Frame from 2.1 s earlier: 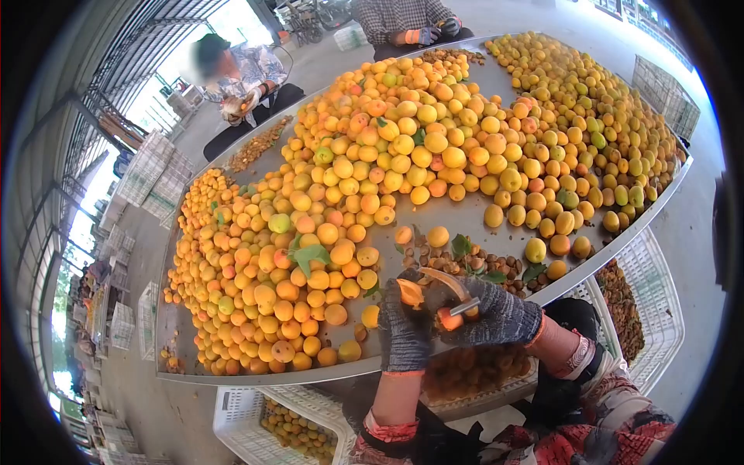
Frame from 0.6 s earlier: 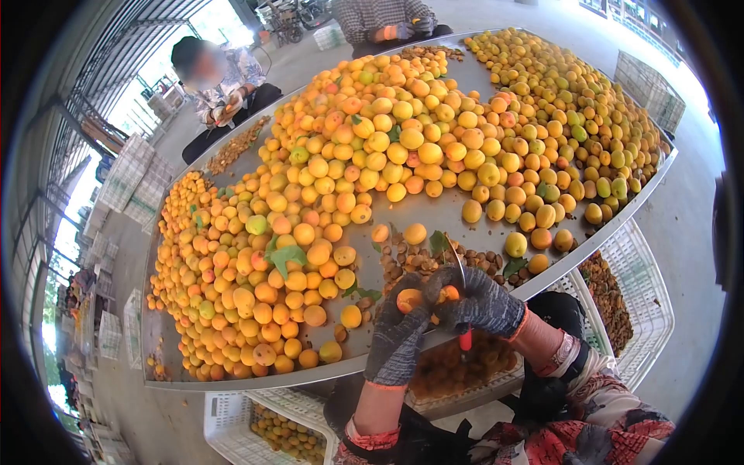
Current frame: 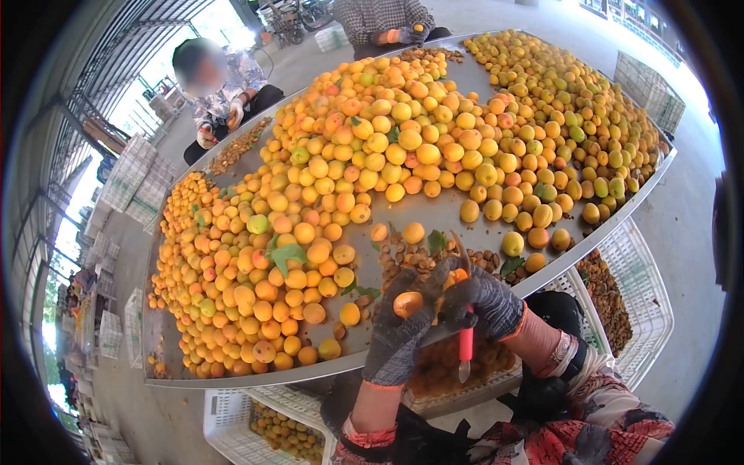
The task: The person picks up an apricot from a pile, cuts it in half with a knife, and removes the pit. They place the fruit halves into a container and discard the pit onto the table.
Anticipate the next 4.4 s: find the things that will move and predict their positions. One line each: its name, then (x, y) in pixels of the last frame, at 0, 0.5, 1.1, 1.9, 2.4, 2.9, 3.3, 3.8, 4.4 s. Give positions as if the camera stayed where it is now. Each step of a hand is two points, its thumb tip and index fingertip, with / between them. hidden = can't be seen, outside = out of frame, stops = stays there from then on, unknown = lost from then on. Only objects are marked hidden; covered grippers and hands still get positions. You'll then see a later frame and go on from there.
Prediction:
curved knife with red handle: (467, 305) (454, 293) (493, 305) (511, 234) (450, 248) (446, 252) (457, 227) (413, 190) (411, 192)
red-blushed orange apricot: (414, 301) (444, 308) (466, 340) hidden hidden hidden hidden hidden hidden
orange apricot: (413, 185) (413, 185) (413, 185) (413, 185) (413, 185) (413, 185) (413, 185) (406, 195) (397, 208)
left hand: (430, 309)/(410, 277) (449, 337)/(415, 282) (439, 335)/(415, 286) (429, 314)/(410, 276) (425, 304)/(420, 284) (416, 297)/(413, 281) (407, 279)/(407, 263) (392, 277)/(394, 267) (375, 263)/(378, 253)
right hand: (452, 300)/(438, 284) (439, 325)/(434, 299) (478, 336)/(473, 318) (493, 208)/(480, 197) (450, 270)/(452, 232) (454, 272)/(448, 243) (450, 247)/(444, 230) (421, 198)/(412, 180) (402, 217)/(399, 201)

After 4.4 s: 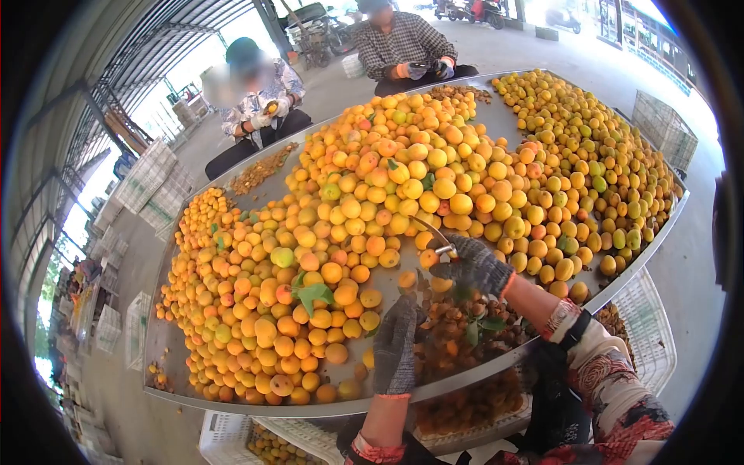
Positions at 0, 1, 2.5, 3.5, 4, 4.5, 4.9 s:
curved knife with red handle: (444, 243) (418, 307) (416, 320) (448, 316) (440, 323) (447, 324) (458, 317)
orange apricot: (429, 258) (396, 305) (401, 313) (430, 334) (424, 332) (421, 331) (416, 326)
left hand: (409, 315)/(410, 303) (392, 318)/(388, 294) (397, 321)/(400, 312) (422, 338)/(420, 325) (417, 335)/(413, 320) (398, 319)/(417, 313) (387, 325)/(398, 312)
right hand: (434, 267)/(431, 251) (435, 335)/(429, 315) (429, 343)/(421, 310) (437, 357)/(430, 308) (425, 355)/(426, 314) (426, 357)/(426, 323) (440, 345)/(440, 315)

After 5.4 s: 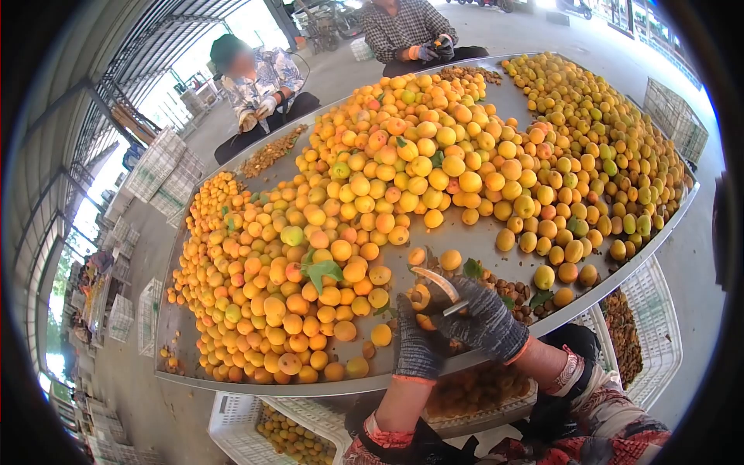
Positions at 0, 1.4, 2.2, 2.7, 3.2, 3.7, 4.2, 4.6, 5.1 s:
curved knife with red handle: (453, 299) (487, 275) (451, 266) (413, 236) (400, 241) (386, 247) (449, 243) (420, 288) (422, 292)
orange apricot: (422, 305) (471, 342) hidden hidden hidden hidden hidden hidden hidden
orange apricot: (369, 251) (369, 251) (369, 251) (369, 251) (361, 252) (373, 275) (366, 296) (386, 296) (397, 290)
left hand: (405, 291)/(436, 287) (463, 335)/(460, 315) (483, 390)/(489, 371) (469, 376)/(477, 350) (449, 364)/(460, 340) (366, 306)/(379, 302) (357, 304)/(365, 289) (374, 307)/(383, 279) (401, 304)/(393, 282)
right hand: (438, 327)/(437, 293) (478, 307)/(468, 282) (447, 291)/(446, 273) (410, 252)/(411, 238) (376, 259)/(357, 236) (374, 262)/(372, 240) (453, 262)/(451, 246) (438, 318)/(426, 286) (430, 325)/(424, 295)

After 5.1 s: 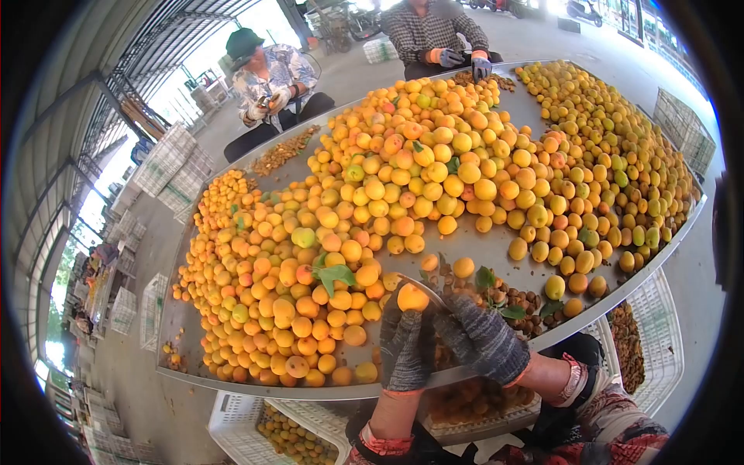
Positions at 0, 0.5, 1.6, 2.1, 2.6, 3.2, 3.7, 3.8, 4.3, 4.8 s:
curved knife with red handle: (438, 300) (446, 303) hidden (443, 310) (458, 309) (466, 323) (451, 315) (451, 315) (460, 309) (476, 294)
orange apricot: (413, 298) (425, 307) (416, 306) (398, 305) (446, 322) (431, 321) (417, 314) (421, 313) (422, 316) (441, 313)
left hand: (417, 311)/(409, 289) (425, 319)/(414, 297) (421, 309)/(418, 301) (396, 306)/(407, 301) (439, 323)/(440, 312) (409, 317)/(422, 307) (424, 316)/(418, 309) (430, 317)/(424, 310) (430, 321)/(422, 310) (433, 317)/(430, 306)
right hand: (446, 333)/(441, 303) (462, 335)/(447, 308) (441, 347)/(431, 316) (450, 343)/(440, 324) (446, 345)/(442, 303) (445, 347)/(444, 311) (451, 350)/(442, 312) (453, 348)/(445, 308) (449, 337)/(449, 309) (459, 324)/(464, 283)

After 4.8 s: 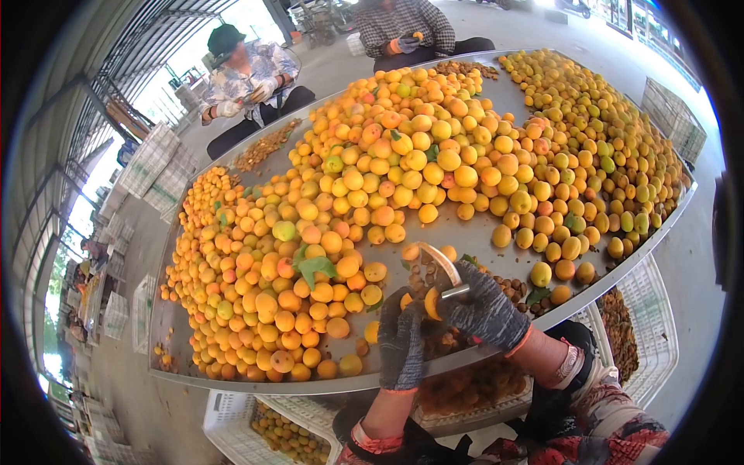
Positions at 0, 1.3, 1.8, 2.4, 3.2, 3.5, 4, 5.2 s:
curved knife with red handle: (456, 282) (510, 263) (514, 271) (499, 263) (603, 345) (624, 386) (621, 363) (485, 259)
orange apricot: (421, 302) (432, 315) (456, 318) (457, 320) (436, 386) (494, 418) hidden hidden
yellow apricot: (501, 236) (501, 236) (501, 236) (501, 236) (501, 236) (501, 236) (501, 236) (467, 269)
left hand: (413, 307)/(410, 296) (417, 313)/(429, 299) (451, 318)/(459, 309) (456, 305)/(463, 305) (416, 386)/(440, 361) (492, 411)/(499, 409) (502, 386)/(501, 375) (441, 295)/(443, 287)
right hand: (439, 313)/(443, 271) (507, 235)/(491, 229) (518, 243)/(505, 228) (501, 238)/(491, 226) (598, 339)/(595, 326) (631, 377)/(622, 363) (619, 376)/(611, 370) (474, 288)/(464, 249)

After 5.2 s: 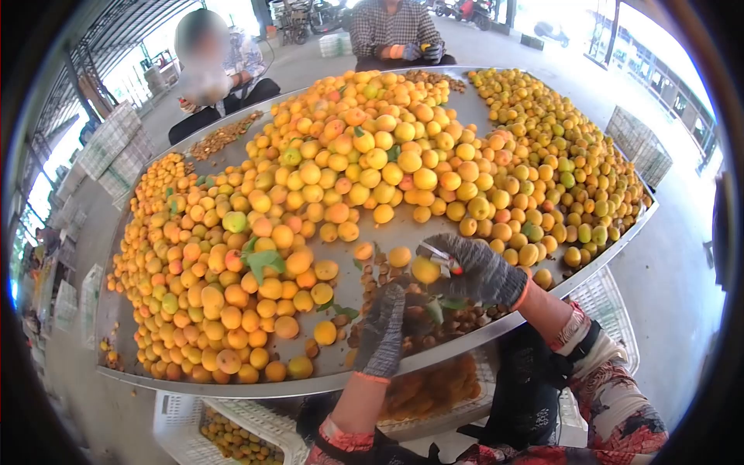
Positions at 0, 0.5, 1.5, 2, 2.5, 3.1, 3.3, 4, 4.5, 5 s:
curved knife with red handle: (445, 258) (456, 271) (424, 291) (409, 294) (409, 299) (407, 295) (404, 308) stops
yellow apricot: (425, 269) (398, 290) (404, 298) (391, 300) (386, 301) (390, 296) (384, 298) (389, 306) (393, 305) (381, 297)
left hand: (398, 295)/(399, 287) (404, 302)/(386, 265) (410, 304)/(408, 291) (404, 299)/(397, 290) (379, 299)/(387, 294) (394, 301)/(395, 295) (371, 299)/(386, 299) (391, 306)/(388, 296) (394, 306)/(393, 303) (379, 298)/(381, 294)
right hand: (434, 286)/(424, 247) (464, 299)/(458, 272) (443, 333)/(426, 313) (435, 330)/(415, 314) (431, 334)/(417, 315) (421, 332)/(411, 312) (408, 340)/(405, 309) (422, 346)/(405, 321) (427, 340)/(414, 316) (424, 340)/(412, 318)

